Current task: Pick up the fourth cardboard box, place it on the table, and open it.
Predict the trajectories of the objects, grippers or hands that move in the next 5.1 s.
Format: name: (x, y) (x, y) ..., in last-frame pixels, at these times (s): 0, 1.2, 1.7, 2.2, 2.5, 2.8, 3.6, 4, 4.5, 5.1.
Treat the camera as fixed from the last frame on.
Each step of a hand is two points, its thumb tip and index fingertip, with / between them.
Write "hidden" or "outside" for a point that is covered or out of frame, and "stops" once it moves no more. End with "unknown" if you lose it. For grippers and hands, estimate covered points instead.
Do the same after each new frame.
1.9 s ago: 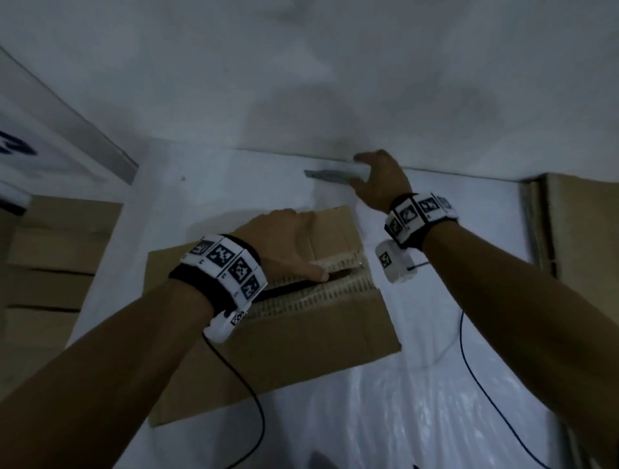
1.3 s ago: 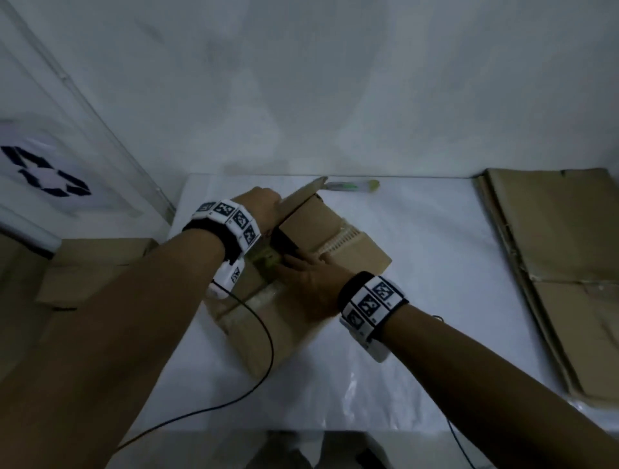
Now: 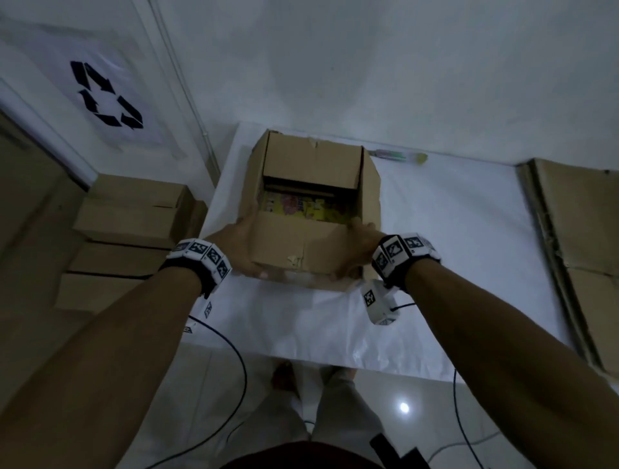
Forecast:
brown cardboard box with yellow printed inside: (309, 211) hidden (288, 209) (294, 180) (326, 139) (317, 169) (319, 195) (283, 207) (283, 202) (272, 201)

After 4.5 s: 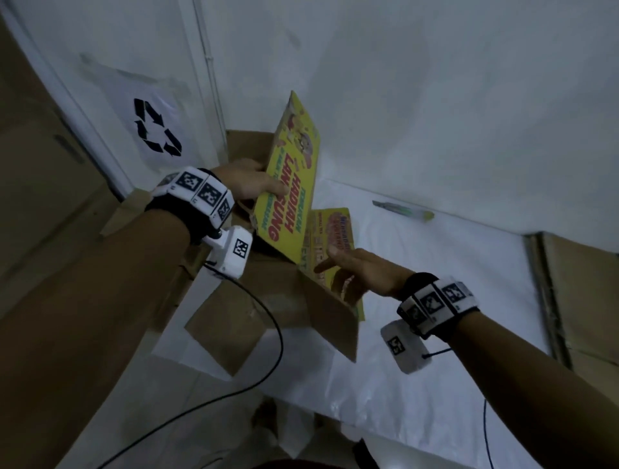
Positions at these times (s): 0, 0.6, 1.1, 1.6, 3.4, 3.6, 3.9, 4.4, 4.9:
brown cardboard box with yellow printed inside: (282, 242) (274, 238) (280, 225) (291, 228) (286, 281) (287, 281) (288, 280) (281, 279) (283, 280)
left hand: (292, 188)/(283, 186) (288, 207)/(263, 141) (304, 164)/(283, 111) (270, 177)/(263, 131) (255, 234)/(238, 199) unknown
right hand: (325, 250)/(321, 275) (307, 183)/(320, 142) (332, 159)/(327, 149) (337, 145)/(341, 146) (291, 224)/(308, 190) unknown

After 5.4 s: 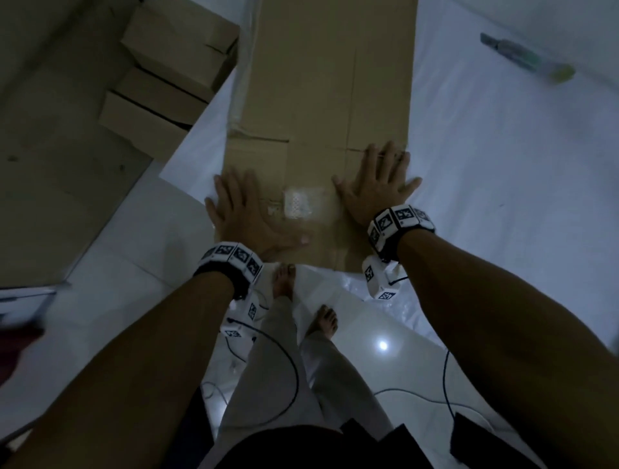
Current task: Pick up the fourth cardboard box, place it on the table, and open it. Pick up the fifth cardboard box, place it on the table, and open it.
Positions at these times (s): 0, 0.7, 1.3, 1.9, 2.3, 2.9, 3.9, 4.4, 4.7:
brown cardboard box with yellow printed inside: (317, 126) (321, 136) (359, 146) outside outside outside outside stops
left hand: (312, 239)/(249, 171) (274, 148)/(231, 125) (285, 60)/(273, 77) outside outside outside outside/(604, 152) (287, 61)/(265, 52) (118, 51)/(118, 50)
right hand: (337, 176)/(374, 148) (360, 156)/(412, 143) (478, 117)/(463, 140) outside outside outside outside (483, 76)/(505, 34) (325, 40)/outside

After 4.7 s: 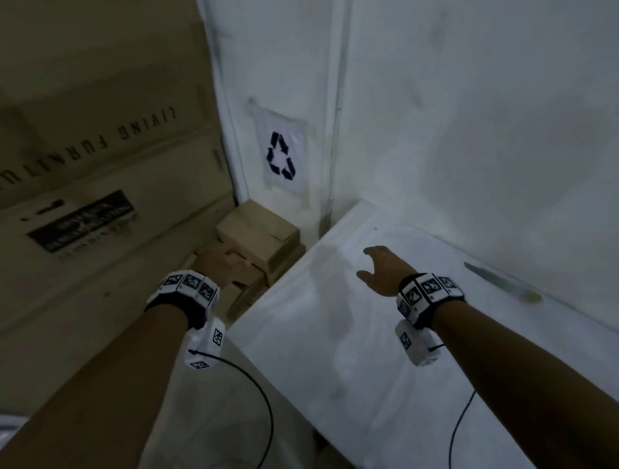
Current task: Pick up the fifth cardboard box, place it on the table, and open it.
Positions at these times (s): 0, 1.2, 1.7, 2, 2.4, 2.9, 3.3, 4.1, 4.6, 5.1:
utility knife with yellow end: (503, 282) (503, 282) (503, 282) (503, 282) (503, 282) (503, 282) (503, 282) (503, 282) (493, 282) (497, 244)
taped brown cardboard box marked PICO: (257, 234) (257, 234) (251, 234) (246, 234) (250, 195) (306, 186) (365, 283) (420, 296) stops

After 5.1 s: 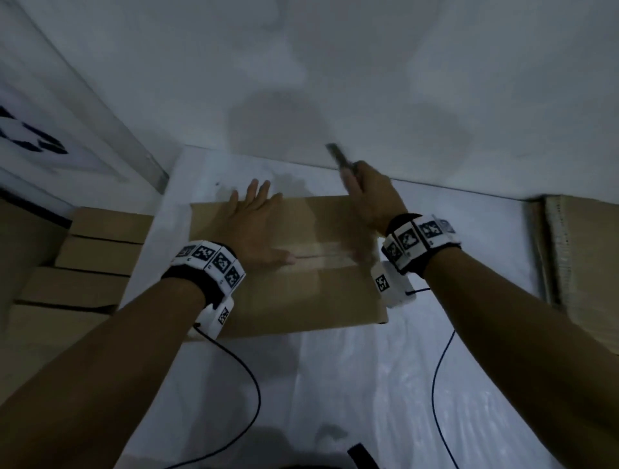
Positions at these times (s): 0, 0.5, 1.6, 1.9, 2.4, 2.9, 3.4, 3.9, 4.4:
utility knife with yellow end: (346, 166) (230, 253) (337, 235) (390, 235) (436, 223) (399, 254) (404, 247) (445, 260) (452, 252)
left hand: (296, 257)/(279, 188) (210, 291)/(196, 226) (208, 295)/(195, 226) (320, 296)/(316, 242) (334, 319)/(330, 250) (347, 294)/(330, 246) (334, 250)/(314, 238) (348, 258)/(355, 202) (356, 246)/(353, 201)
right hand: (346, 170)/(346, 180) (212, 262)/(210, 253) (301, 252)/(304, 254) (332, 259)/(335, 251) (389, 244)/(387, 250) (383, 251)/(397, 270) (403, 243)/(409, 257) (388, 261)/(384, 256) (393, 249)/(396, 247)

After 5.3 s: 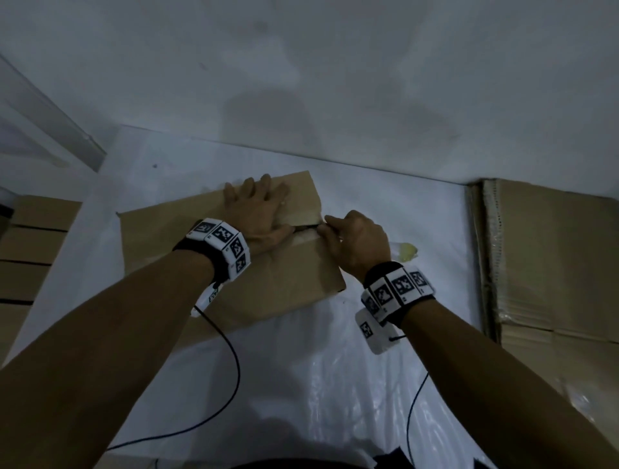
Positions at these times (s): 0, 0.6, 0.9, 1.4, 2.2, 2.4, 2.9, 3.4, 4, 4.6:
utility knife with yellow end: (382, 245) (361, 186) (325, 226) (315, 234) (297, 247) (301, 250) (292, 247) (282, 242) (328, 257) (330, 251)
taped brown cardboard box marked PICO: (232, 256) (233, 259) (234, 267) (217, 229) (175, 218) (163, 229) (173, 230) (170, 229) (168, 226) (169, 223)
left hand: (289, 227)/(285, 186) (292, 227)/(284, 187) (279, 255)/(269, 186) (211, 216)/(174, 209) (258, 267)/(236, 236) (256, 247)/(237, 241) (258, 250)/(237, 250) (250, 244)/(237, 252) (238, 238)/(245, 227) (248, 225)/(257, 183)
right hand: (322, 224)/(326, 227) (354, 181)/(356, 195) (302, 250)/(317, 224) (246, 263)/(269, 220) (289, 240)/(301, 250) (291, 244)/(299, 256) (280, 243)/(285, 254) (272, 241)/(277, 251) (279, 242)/(281, 242) (273, 239)/(280, 239)

